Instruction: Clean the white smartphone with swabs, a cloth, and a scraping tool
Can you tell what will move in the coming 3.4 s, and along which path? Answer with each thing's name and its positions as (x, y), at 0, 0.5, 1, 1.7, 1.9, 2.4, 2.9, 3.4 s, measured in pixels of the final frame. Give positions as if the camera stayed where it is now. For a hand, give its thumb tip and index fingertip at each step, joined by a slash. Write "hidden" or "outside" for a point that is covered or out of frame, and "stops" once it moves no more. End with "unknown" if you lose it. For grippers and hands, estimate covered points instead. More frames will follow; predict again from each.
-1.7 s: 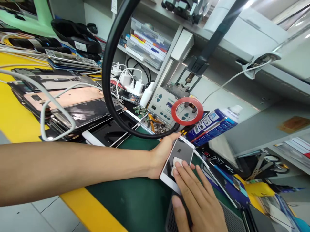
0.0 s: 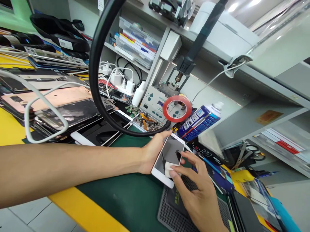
small white cleaning cloth: (171, 170) (186, 161) (173, 173) (170, 173) (170, 173) (172, 171) (171, 170) (177, 166)
right hand: (178, 174)/(174, 169) (190, 170)/(187, 166) (177, 182)/(174, 177) (175, 187)/(170, 179) (175, 184)/(169, 180) (176, 177)/(170, 169) (175, 178)/(172, 173) (178, 164)/(182, 162)

